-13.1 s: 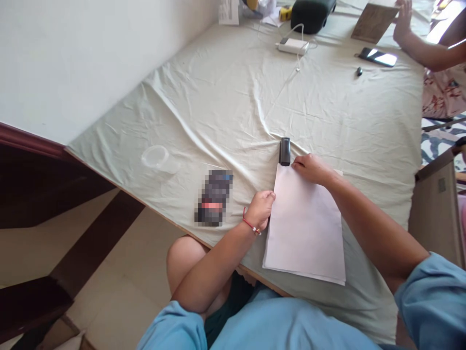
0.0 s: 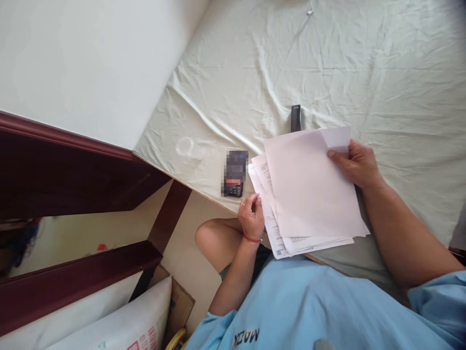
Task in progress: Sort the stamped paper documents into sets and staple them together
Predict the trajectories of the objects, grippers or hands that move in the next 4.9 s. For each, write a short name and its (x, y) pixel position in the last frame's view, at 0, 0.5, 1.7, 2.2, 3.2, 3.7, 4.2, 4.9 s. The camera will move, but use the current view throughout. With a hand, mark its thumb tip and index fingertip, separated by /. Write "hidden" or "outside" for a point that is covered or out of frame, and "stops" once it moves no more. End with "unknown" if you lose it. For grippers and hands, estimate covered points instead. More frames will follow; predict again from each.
stack of white paper documents: (280, 228) (283, 242) (275, 230) (276, 229) (296, 205) (298, 205) (298, 204) (279, 246)
thin set of white paper sheets: (313, 183) (310, 186) (309, 192) (309, 195) (365, 183) (366, 184) (368, 185) (308, 190)
right hand: (328, 154)/(330, 153) (324, 157)/(324, 153) (320, 163)/(328, 166) (321, 160)/(327, 164) (357, 137)/(359, 142) unknown

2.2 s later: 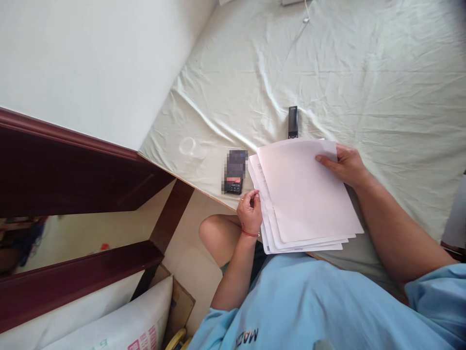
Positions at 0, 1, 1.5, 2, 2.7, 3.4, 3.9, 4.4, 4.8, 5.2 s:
stack of white paper documents: (273, 224) (292, 200) (294, 200) (294, 199) (275, 238) (266, 219) (282, 209) (294, 197) stops
thin set of white paper sheets: (306, 192) (358, 179) (360, 180) (361, 181) (305, 186) (303, 194) (321, 162) (406, 143) (402, 143) (359, 166)
right hand: (316, 158)/(323, 162) (350, 135)/(352, 140) unknown

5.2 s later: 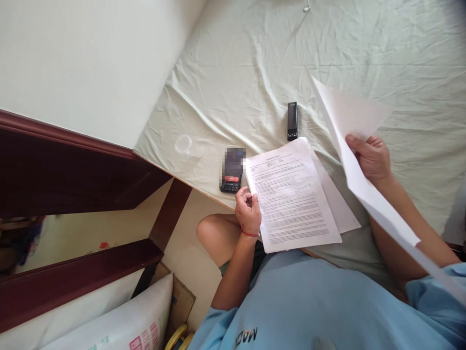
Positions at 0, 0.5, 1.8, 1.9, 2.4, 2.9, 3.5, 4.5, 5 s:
stack of white paper documents: (293, 196) (276, 206) (303, 197) (303, 197) (297, 199) (310, 207) (309, 204) (304, 197) (302, 189)
thin set of white paper sheets: (360, 165) (320, 195) hidden hidden hidden hidden hidden hidden hidden
left hand: (254, 194)/(247, 188) (254, 192)/(246, 185) (261, 186)/(263, 190) (263, 187)/(263, 189) (255, 197)/(256, 196) (273, 230)/(273, 214) (261, 190)/(257, 198) (262, 189)/(258, 193) (255, 187)/(249, 181)
right hand: (345, 137)/(342, 134) (324, 150)/(324, 148) (319, 154)/(322, 158) (318, 154)/(320, 158) (323, 158)/(318, 137) (346, 193)/(334, 199) (362, 193)/(335, 192) unknown

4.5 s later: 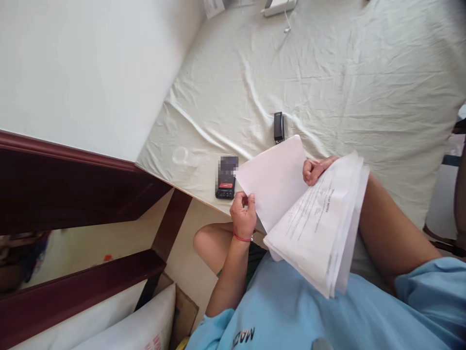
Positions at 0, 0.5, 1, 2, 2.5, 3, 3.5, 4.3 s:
left hand: (253, 194)/(250, 198) (246, 192)/(242, 187) (252, 191)/(250, 191) (249, 193)/(252, 193) (249, 193)/(251, 190) (251, 193)/(251, 193) (247, 194)/(251, 200) (246, 193)/(253, 198)

